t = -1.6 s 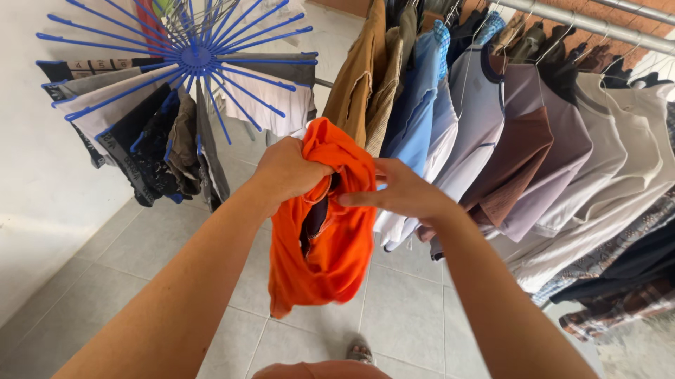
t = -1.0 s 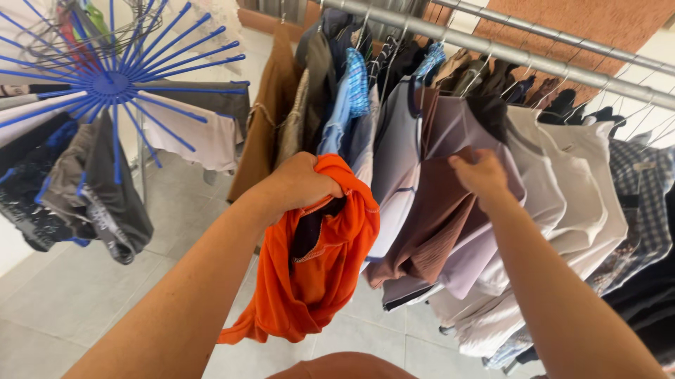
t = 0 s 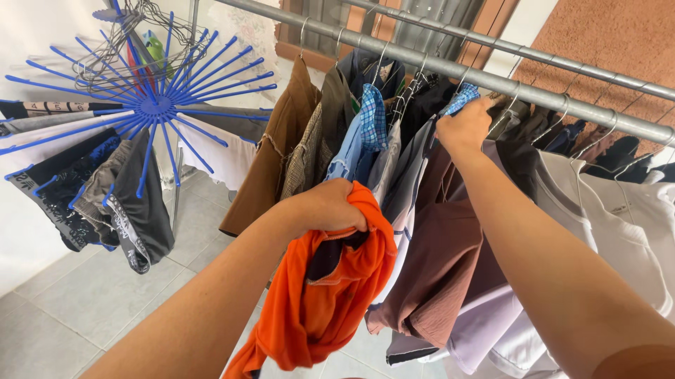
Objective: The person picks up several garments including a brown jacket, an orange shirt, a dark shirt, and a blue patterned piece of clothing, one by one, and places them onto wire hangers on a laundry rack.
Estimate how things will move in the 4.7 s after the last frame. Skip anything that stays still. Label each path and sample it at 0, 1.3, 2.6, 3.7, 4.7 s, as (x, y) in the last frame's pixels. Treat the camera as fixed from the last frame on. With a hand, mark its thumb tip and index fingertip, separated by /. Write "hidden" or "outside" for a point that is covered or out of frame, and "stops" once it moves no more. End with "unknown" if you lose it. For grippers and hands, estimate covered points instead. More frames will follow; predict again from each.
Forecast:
orange shirt with navy trim: (322, 279) (328, 271) (295, 267) (271, 268) (258, 265)
tan plaid garment: (304, 153) (304, 153) (304, 153) (352, 160) (347, 168)
light blue shirt with checked collar: (353, 147) (353, 147) (376, 178) (359, 249) (359, 249)
pale white shirt: (385, 163) (391, 165) (386, 269) stops
mauve shirt with brown sleeves: (443, 247) (497, 190) stops
left hand: (364, 229)/(359, 213) (363, 213)/(356, 197) (328, 201)/(327, 188) (291, 199)/(291, 187) (285, 204)/(292, 190)
right hand: (450, 113)/(469, 102) (413, 98)/(408, 97) (399, 108)/(394, 113) (357, 120)/(377, 97) (372, 120)/(381, 110)

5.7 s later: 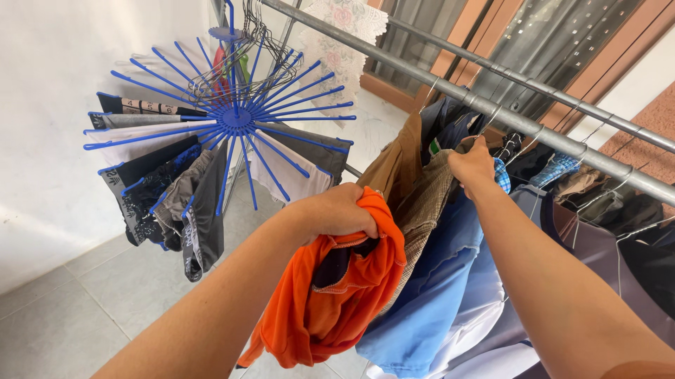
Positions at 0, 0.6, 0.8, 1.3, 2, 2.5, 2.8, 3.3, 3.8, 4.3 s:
orange shirt with navy trim: (329, 284) (315, 282) (298, 281) (291, 276) (293, 276) (286, 278) (282, 269) (257, 243) (164, 235) (160, 256)
brown jacket: (395, 163) (391, 176) (388, 195) (388, 198) (388, 200) (386, 202) (380, 205) (314, 205) stops
tan plaid garment: (424, 211) (363, 242) stops
left hand: (375, 235)/(379, 221) (351, 231)/(353, 218) (338, 227)/(337, 209) (332, 218)/(333, 203) (328, 219)/(330, 205) (327, 220)/(327, 208) (319, 210)/(316, 199) (284, 170)/(283, 167) (177, 156)/(194, 158) (128, 198)/(118, 191)
right hand: (452, 156)/(471, 146) (400, 136)/(428, 118) (413, 142)/(420, 130) (419, 140)/(425, 131) (423, 140)/(429, 132) (421, 141)/(432, 129) (417, 143)/(443, 125) (281, 198)/(272, 187) (209, 179)/(211, 162) (192, 177)/(188, 176)

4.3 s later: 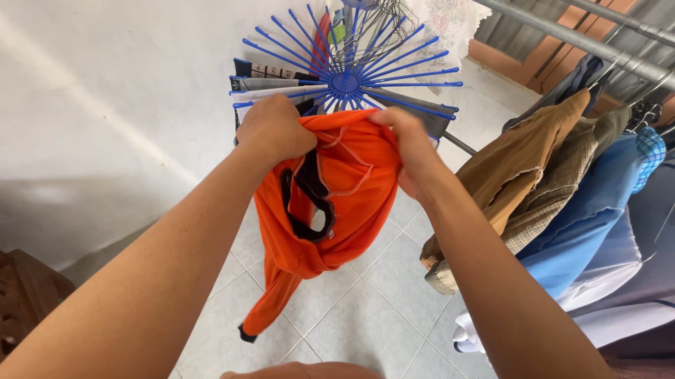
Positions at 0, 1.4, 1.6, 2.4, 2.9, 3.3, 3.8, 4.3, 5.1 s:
orange shirt with navy trim: (327, 195) (379, 222) (385, 224) (390, 217) (396, 215) (375, 200) (359, 212) (321, 200) (333, 202)
left hand: (305, 141)/(295, 135) (400, 159)/(403, 158) (391, 184)/(376, 173) (411, 170)/(405, 163) (406, 144)/(419, 149) (386, 137)/(403, 141) (385, 145)/(392, 154) (331, 138)/(331, 136) (310, 166)/(320, 147)
right hand: (368, 128)/(362, 126) (400, 170)/(410, 170) (410, 171)/(401, 168) (418, 165)/(407, 163) (445, 146)/(411, 145) (430, 146)/(428, 139) (394, 170)/(390, 173) (508, 121)/(507, 134) (388, 154)/(379, 174)

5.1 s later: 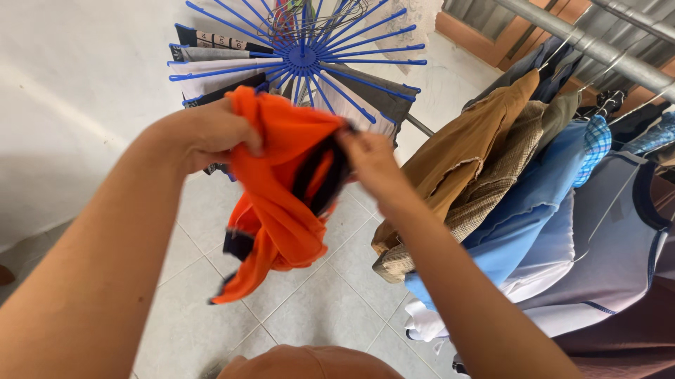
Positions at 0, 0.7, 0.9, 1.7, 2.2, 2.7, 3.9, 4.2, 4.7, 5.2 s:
orange shirt with navy trim: (285, 184) (357, 179) (339, 188) (282, 210) (304, 198) (317, 215) (312, 213) (318, 205) (313, 203) (333, 218)
left hand: (259, 146)/(270, 126) (348, 221)/(348, 198) (334, 194)/(316, 192) (299, 145)/(294, 126) (322, 120)/(337, 129) (315, 132)/(323, 133) (323, 175)/(313, 164) (310, 132)/(325, 133) (304, 157)/(295, 155) (319, 144)/(338, 139)
right hand: (342, 133)/(334, 155) (380, 89)/(365, 81) (401, 85)/(390, 77) (349, 129)/(344, 129) (358, 152)/(354, 143) (344, 149)/(334, 137) (349, 159)/(335, 158) (345, 157)/(335, 149) (334, 158)/(321, 149) (343, 160)/(348, 155)

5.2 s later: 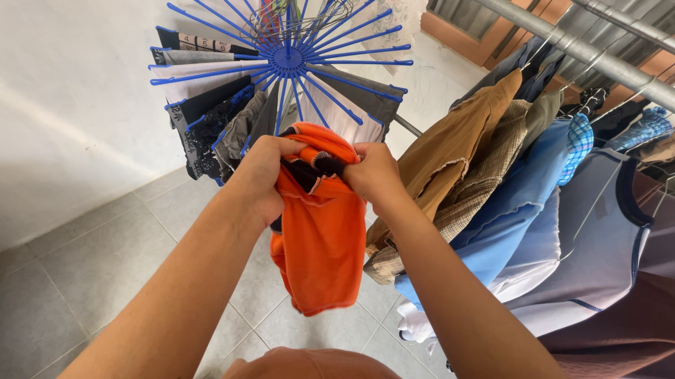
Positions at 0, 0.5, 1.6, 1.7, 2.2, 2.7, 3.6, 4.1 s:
orange shirt with navy trim: (320, 221) (279, 206) (214, 231) (208, 232) (250, 238) (217, 236) (259, 222) (259, 188)
left hand: (303, 149)/(323, 144) (291, 125)/(299, 128) (216, 149)/(207, 170) (258, 168)/(244, 179) (218, 138)/(217, 132) (224, 119)/(229, 135) (219, 181)/(234, 193) (209, 125)/(224, 109)
right hand: (328, 164)/(333, 159) (325, 148)/(323, 155) (381, 179)/(371, 163) (329, 171)/(317, 162) (310, 219)/(320, 189) (250, 137)/(257, 145) (278, 99)/(261, 84) (356, 145)/(327, 136)

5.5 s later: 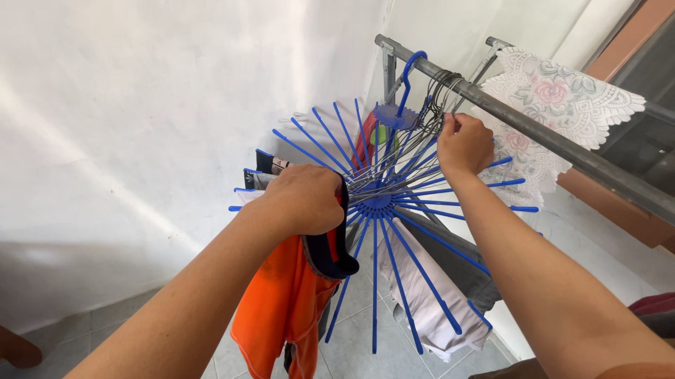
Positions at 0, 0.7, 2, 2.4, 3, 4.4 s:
orange shirt with navy trim: (290, 290) (287, 286) (234, 370) outside outside outside
wire hanger: (427, 158) (501, 178) (377, 321) (352, 329) (388, 339) (668, 287)
left hand: (327, 209)/(327, 206) (316, 212)/(323, 203) (235, 262)/(263, 245) outside/(298, 330) (293, 351)/(322, 332) (532, 354)/(527, 339)
right hand: (449, 114)/(449, 123) (543, 134)/(537, 152) (390, 311)/(392, 307) (404, 255)/(425, 250) (440, 253)/(461, 245) outside

